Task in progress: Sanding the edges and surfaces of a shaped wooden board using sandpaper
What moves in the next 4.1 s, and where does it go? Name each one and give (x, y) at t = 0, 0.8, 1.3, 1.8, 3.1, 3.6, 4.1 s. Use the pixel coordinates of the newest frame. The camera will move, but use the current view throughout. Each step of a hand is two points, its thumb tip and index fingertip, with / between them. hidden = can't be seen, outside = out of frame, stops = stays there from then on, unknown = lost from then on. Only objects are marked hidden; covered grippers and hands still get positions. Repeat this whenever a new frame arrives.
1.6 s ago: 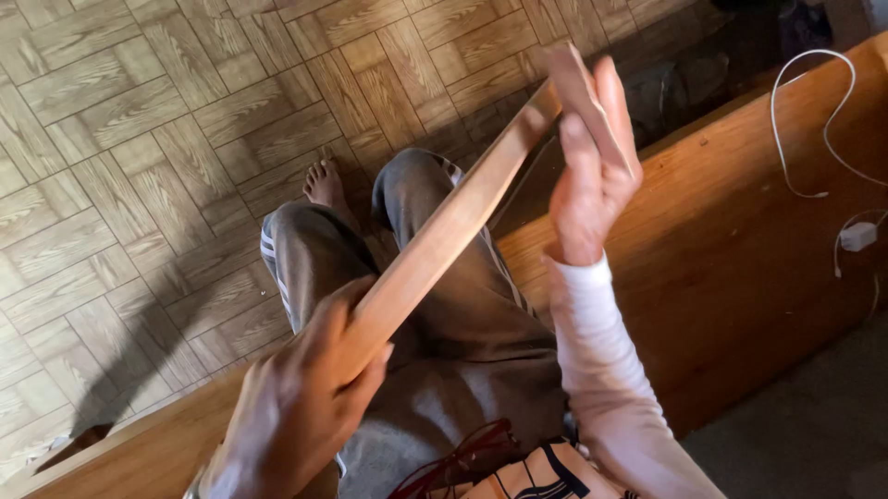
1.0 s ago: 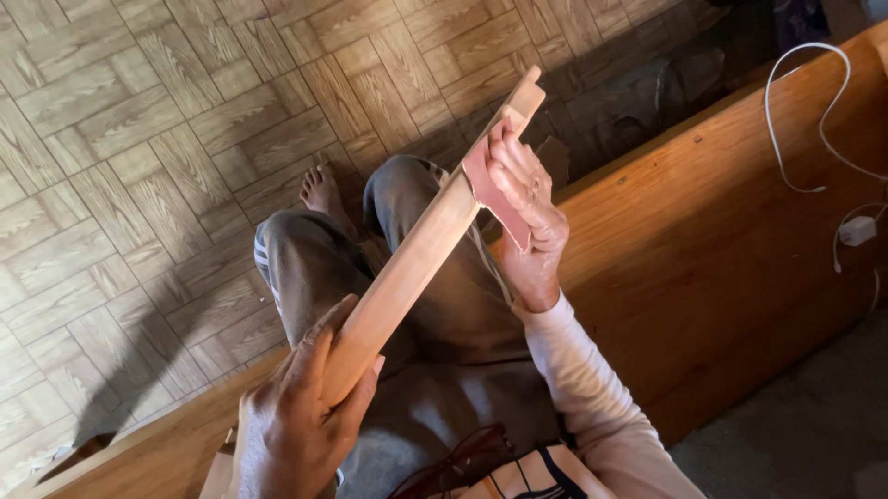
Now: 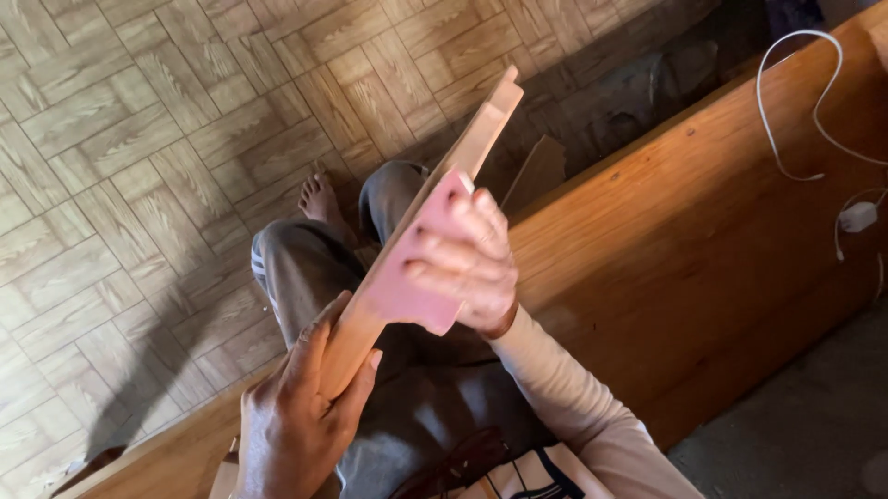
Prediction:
shaped wooden board: (400, 244) (413, 230) (402, 248) (414, 240) hidden hidden (410, 228)
pink sandpaper sheet: (419, 263) (549, 176) (443, 260) (466, 261) (609, 146) (592, 148) (567, 231)
right hand: (443, 243)/(427, 234) (531, 198)/(536, 157) (446, 236)/(441, 235) (452, 256)/(454, 243) (586, 169)/(577, 129) (566, 149)/(571, 119) (567, 232)/(532, 225)

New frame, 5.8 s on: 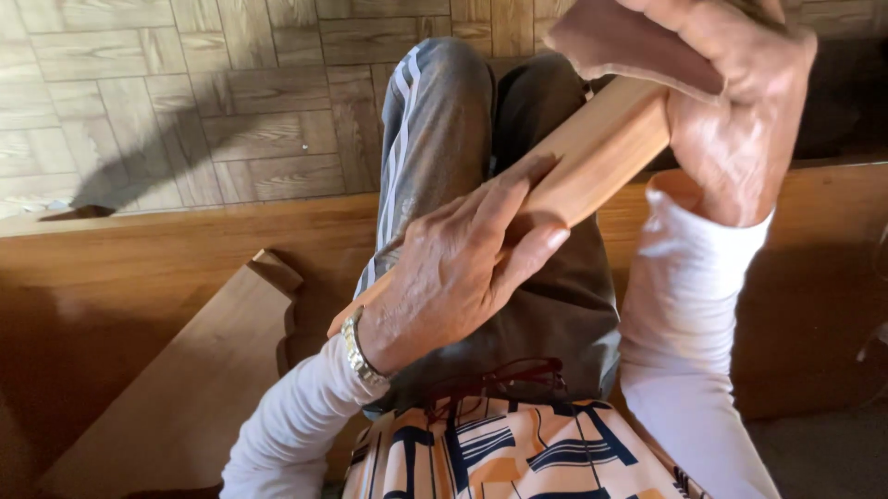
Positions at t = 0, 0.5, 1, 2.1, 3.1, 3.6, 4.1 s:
shaped wooden board: (583, 159) (597, 159) (553, 190) (661, 163) (685, 161) (614, 143) (693, 171)
pink sandpaper sheet: (631, 49) hidden hidden (883, 187) outside (699, 321) (700, 270)
left hand: (558, 234)/(546, 178) (506, 264)/(495, 202) (428, 326)/(404, 267) (535, 311)/(521, 269) (521, 340)/(513, 280) (479, 315)/(452, 259) (532, 355)/(526, 299)

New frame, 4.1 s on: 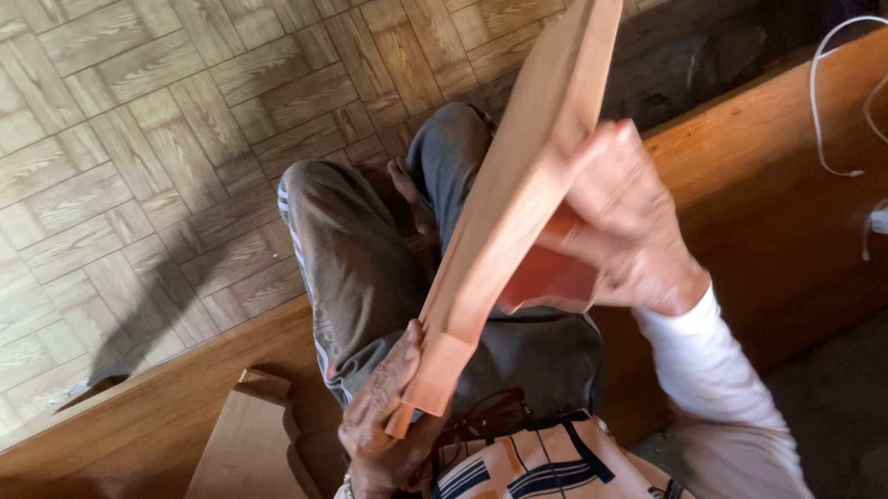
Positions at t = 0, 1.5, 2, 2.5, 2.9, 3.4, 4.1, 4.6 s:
shaped wooden board: (516, 187) (563, 210) (497, 179) (445, 154) (444, 136) (403, 195) (442, 128) (479, 163)
pink sandpaper sheet: (548, 270) (642, 91) (635, 124) (629, 149) (745, 138) (670, 30) outside outside
right hand: (525, 306)/(521, 228) (654, 154)/(667, 51) unknown

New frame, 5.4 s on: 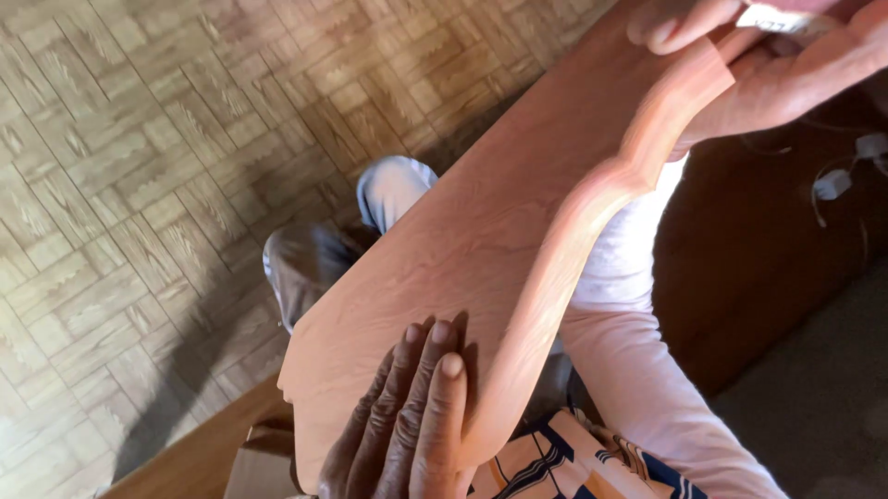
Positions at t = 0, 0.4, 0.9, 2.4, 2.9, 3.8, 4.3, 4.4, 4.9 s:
shaped wooden board: (497, 243) (526, 202) (463, 139) (360, 203) (355, 189) (350, 203) (351, 224) (349, 233) (348, 233)
pink sandpaper sheet: (798, 11) outside hidden (443, 346) (447, 282) (433, 323) (441, 314) (438, 246) (429, 240)
left hand: (461, 461)/(447, 357) (486, 342)/(463, 311) (452, 302)/(429, 261) (405, 348)/(324, 306) (402, 338)/(330, 306) (394, 337)/(314, 295) (404, 335)/(310, 280) (396, 318)/(310, 278) (399, 324)/(321, 282)
right hand: (753, 54)/(854, 43) outside unknown

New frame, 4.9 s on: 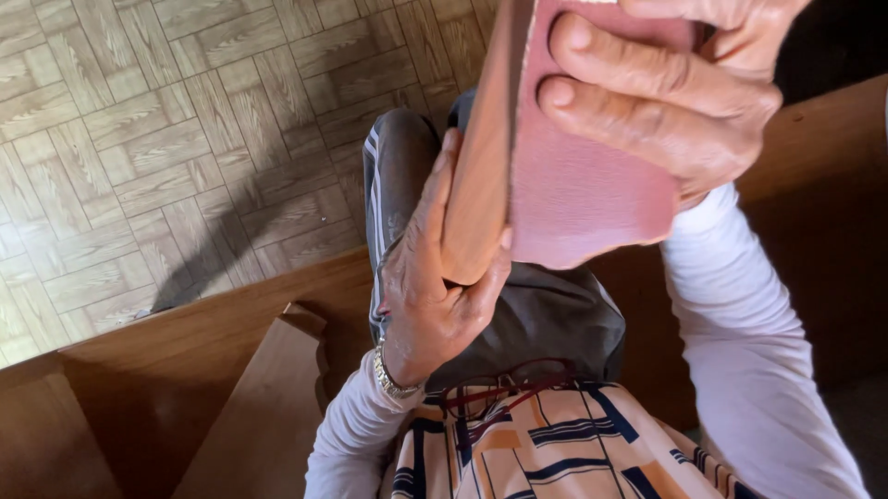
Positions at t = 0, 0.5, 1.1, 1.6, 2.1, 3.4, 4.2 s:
shaped wooden board: (486, 118) (497, 89) (486, 10) outside (567, 131) (530, 168) (534, 168)
pink sandpaper sheet: (594, 146) (571, 224) (834, 45) (742, 118) (744, 175) (601, 219) (605, 237)
left hand: (502, 238)/(444, 164) (496, 240)/(435, 158) (477, 74)/outside (553, 112)/outside (523, 180)/(545, 111) (496, 223)/(492, 170) (502, 226)/(493, 177)
right hand: (562, 124)/(546, 120) (573, 161)/(529, 164) (766, 61)/(764, 53) (680, 127)/(688, 97) (699, 179)/(710, 169) (599, 178)/(620, 172) (597, 200)/(624, 174)

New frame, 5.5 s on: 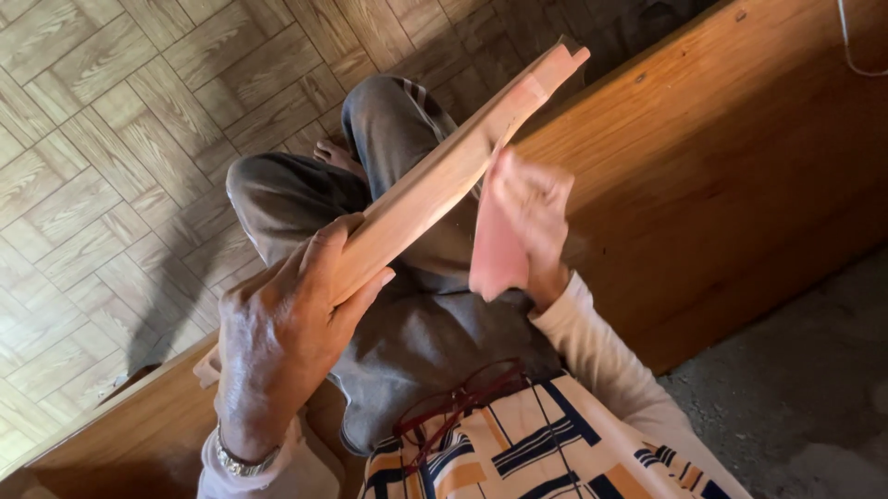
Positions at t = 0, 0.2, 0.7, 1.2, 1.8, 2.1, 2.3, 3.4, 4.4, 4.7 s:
pink sandpaper sheet: (499, 236) (516, 190) (490, 232) (476, 235) (521, 203) (482, 284) (524, 215) (520, 229) (745, 141) (754, 146)
left hand: (385, 270)/(349, 229) (384, 269)/(350, 229) (377, 263)/(343, 228) (373, 261)/(342, 232) (394, 277)/(363, 234) (394, 279)/(370, 236) (398, 281)/(371, 239) (393, 278)/(371, 241) (391, 298)/(372, 262) (385, 295)/(372, 266)
right hand: (495, 210)/(510, 155) (508, 150)/(528, 152) (499, 160)/(512, 196) (474, 187)/(487, 161) (511, 183)/(521, 157) (483, 257)/(468, 243) (518, 193)/(517, 168) (496, 216)/(511, 187) (710, 141)/(752, 128) (712, 145)/(751, 134)

